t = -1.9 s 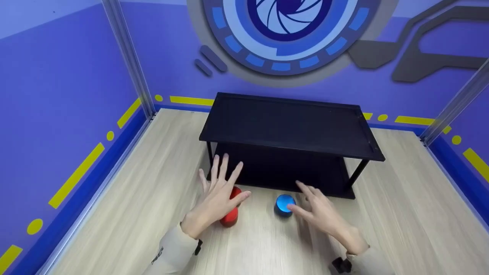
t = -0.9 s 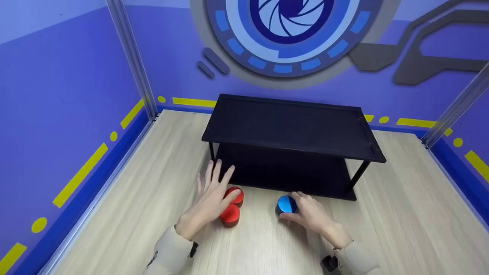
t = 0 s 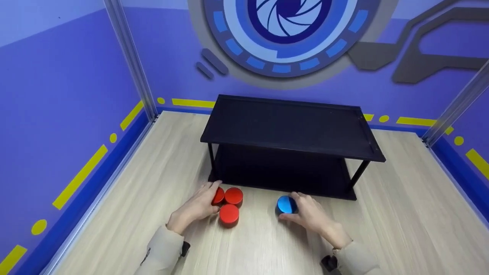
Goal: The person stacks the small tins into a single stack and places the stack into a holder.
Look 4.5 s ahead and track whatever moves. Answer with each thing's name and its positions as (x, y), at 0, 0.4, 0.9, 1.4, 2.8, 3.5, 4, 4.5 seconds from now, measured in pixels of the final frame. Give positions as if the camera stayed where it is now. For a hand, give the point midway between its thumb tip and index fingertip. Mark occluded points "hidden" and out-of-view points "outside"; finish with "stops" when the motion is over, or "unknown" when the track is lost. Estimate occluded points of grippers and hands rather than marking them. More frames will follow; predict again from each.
red round tin: (219, 196) (217, 196) (216, 196) (216, 193) (224, 185) (234, 185) (241, 185) (247, 186)
left hand: (221, 196) (220, 196) (218, 197) (219, 195) (229, 187) (239, 187) (245, 188) (251, 188)

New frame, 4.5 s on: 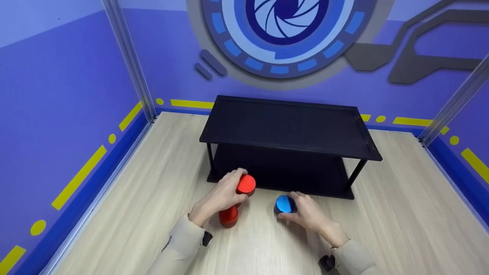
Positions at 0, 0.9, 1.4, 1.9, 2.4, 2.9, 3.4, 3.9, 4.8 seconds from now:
red round tin: (246, 186) (255, 188) (260, 190) (267, 191) (272, 193) (278, 195) (282, 196) (284, 198) (288, 201)
left hand: (250, 187) (258, 189) (264, 192) (271, 193) (276, 194) (281, 196) (286, 199) (289, 201) (292, 204)

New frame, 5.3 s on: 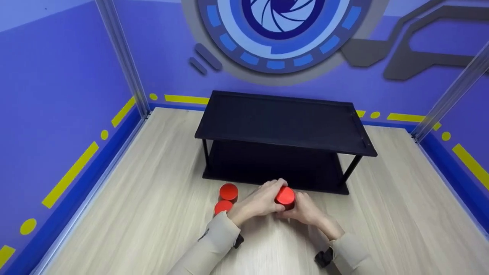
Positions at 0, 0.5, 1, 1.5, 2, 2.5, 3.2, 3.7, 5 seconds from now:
red round tin: (222, 208) (222, 208) (222, 208) (222, 208) (222, 208) (222, 208) (224, 212) (229, 214) (258, 197)
left hand: (289, 200) (288, 199) (288, 196) (282, 198) (257, 189) (228, 192) (230, 212) (232, 215) (260, 199)

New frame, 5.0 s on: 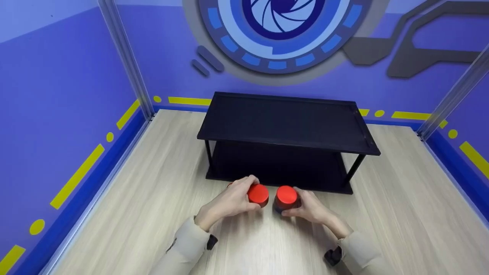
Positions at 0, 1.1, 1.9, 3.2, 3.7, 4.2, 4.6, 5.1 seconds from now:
red round tin: (258, 196) (279, 179) (289, 186) (289, 190) stops
left hand: (263, 199) (284, 183) (293, 189) (294, 192) (289, 189) (265, 184) (240, 186) (242, 194)

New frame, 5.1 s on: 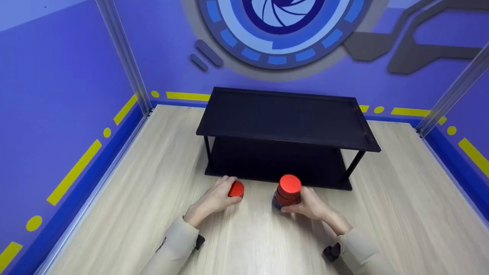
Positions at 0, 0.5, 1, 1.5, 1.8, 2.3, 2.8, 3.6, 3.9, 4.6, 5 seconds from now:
red round tin: (236, 190) (236, 191) (241, 193) (245, 191) (250, 188) (263, 184) (272, 183) (281, 176) (293, 178) stops
left hand: (242, 190) (240, 192) (245, 194) (251, 191) (257, 188) (269, 184) (279, 182) (289, 174) (299, 178) stops

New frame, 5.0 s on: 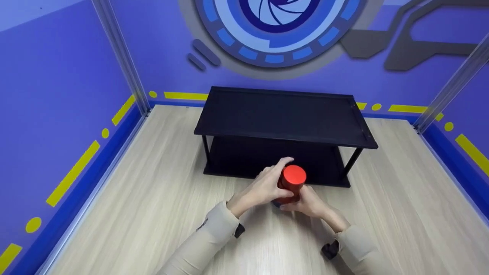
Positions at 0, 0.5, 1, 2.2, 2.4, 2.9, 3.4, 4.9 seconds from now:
blue round tin: (278, 204) (278, 204) (280, 204) (285, 191) (286, 186) (290, 169) (291, 157) (289, 130)
red round tin: (287, 199) (287, 199) (284, 197) (287, 183) (288, 178) (293, 160) (294, 147) (292, 120)
red round tin: (290, 189) (286, 188) (286, 188) (290, 173) (292, 167) (296, 148) (298, 134) (296, 106)
red round tin: (293, 178) (289, 178) (289, 177) (293, 162) (295, 154) (300, 133) (302, 116) (301, 88)
left hand: (296, 179) (291, 180) (280, 199) (286, 189) (287, 183) (291, 168) (291, 156) (289, 126)
right hand: (283, 196) (282, 199) (285, 202) (288, 188) (290, 184) (294, 169) (296, 158) (293, 133)

